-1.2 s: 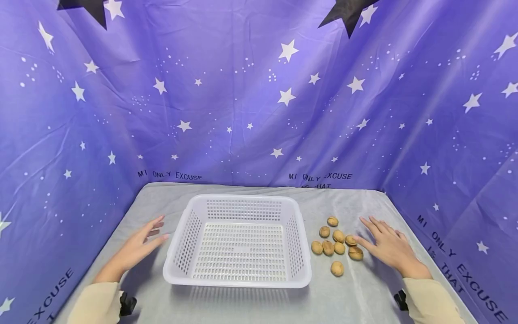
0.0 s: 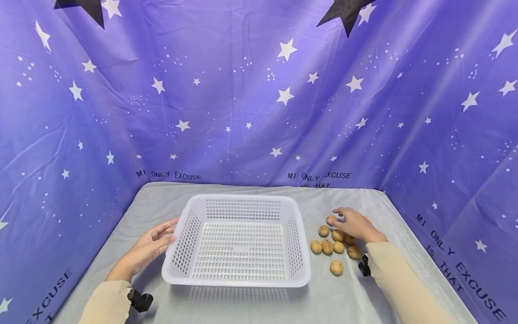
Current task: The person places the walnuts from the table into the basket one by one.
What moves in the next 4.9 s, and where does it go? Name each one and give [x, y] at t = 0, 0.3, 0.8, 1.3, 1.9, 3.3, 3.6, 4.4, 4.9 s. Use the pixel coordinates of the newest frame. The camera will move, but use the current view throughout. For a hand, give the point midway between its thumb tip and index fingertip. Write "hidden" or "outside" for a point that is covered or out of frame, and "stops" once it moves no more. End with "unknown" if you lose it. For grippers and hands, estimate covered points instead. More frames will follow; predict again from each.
walnut: [331, 221] [331, 220] [330, 211] [304, 192] [241, 207] [217, 228] stops
right hand: [336, 217] [333, 221] [331, 212] [305, 193] [242, 210] [230, 214] [252, 208] [319, 218] [327, 231]

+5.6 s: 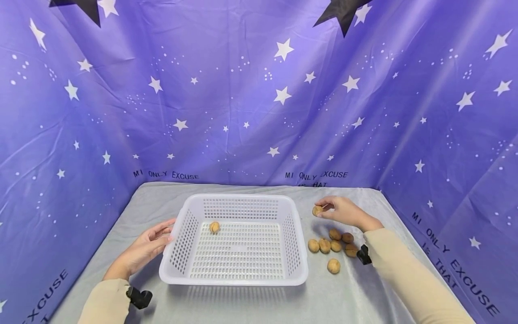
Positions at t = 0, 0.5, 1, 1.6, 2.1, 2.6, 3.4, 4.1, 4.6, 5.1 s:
walnut: [317, 211] [298, 198] [259, 202] [231, 219] [228, 226] stops
right hand: [321, 211] [301, 199] [261, 203] [233, 221] [228, 228] [233, 222] [272, 205] [327, 220] [338, 234] [337, 229]

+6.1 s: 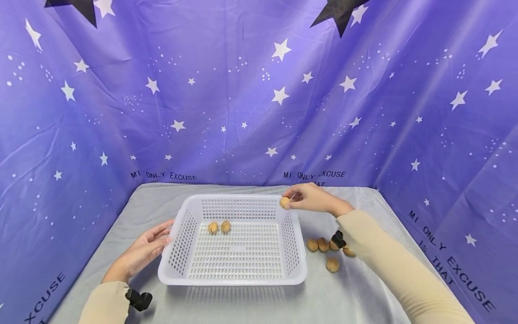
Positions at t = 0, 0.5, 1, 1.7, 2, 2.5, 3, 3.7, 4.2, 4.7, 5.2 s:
walnut: [286, 202] [251, 212] [239, 225] stops
walnut: [312, 245] [312, 245] [312, 245] [312, 245] [312, 245] [312, 245] [312, 245] [312, 244] [311, 225] [287, 205] [257, 209]
right hand: [287, 203] [252, 214] [239, 227] [240, 222] [248, 208] [284, 201] [312, 222] [315, 245] [314, 226] [290, 206] [259, 210]

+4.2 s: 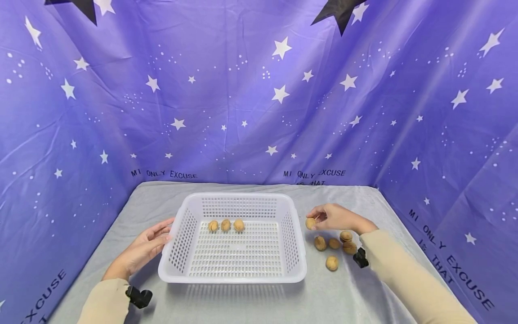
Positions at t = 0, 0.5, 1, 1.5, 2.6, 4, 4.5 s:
walnut: [311, 223] [287, 204] [257, 208] [251, 222] stops
right hand: [314, 225] [290, 205] [259, 209] [252, 224] [263, 206] [350, 235] [348, 230]

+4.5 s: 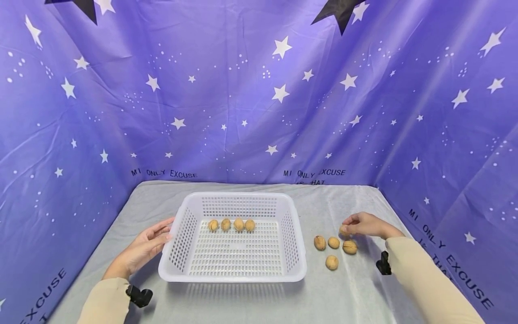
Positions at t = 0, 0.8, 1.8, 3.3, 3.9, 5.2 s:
walnut: [345, 230] [291, 200] [261, 223] stops
walnut: [320, 243] [320, 243] [320, 243] [320, 243] [320, 243] [318, 221]
right hand: [347, 230] [293, 199] [262, 225] [295, 206] [319, 235] [322, 223]

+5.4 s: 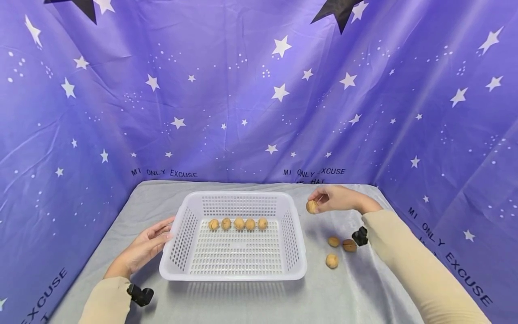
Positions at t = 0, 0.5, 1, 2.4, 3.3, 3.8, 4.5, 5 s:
walnut: [312, 207] [267, 207] [217, 229] [209, 241] stops
walnut: [333, 241] [333, 241] [333, 241] [333, 241] [333, 241] [333, 241] [333, 241] [327, 225]
right hand: [316, 208] [269, 209] [219, 232] [219, 234] [284, 220] [324, 226] [335, 242] [329, 226]

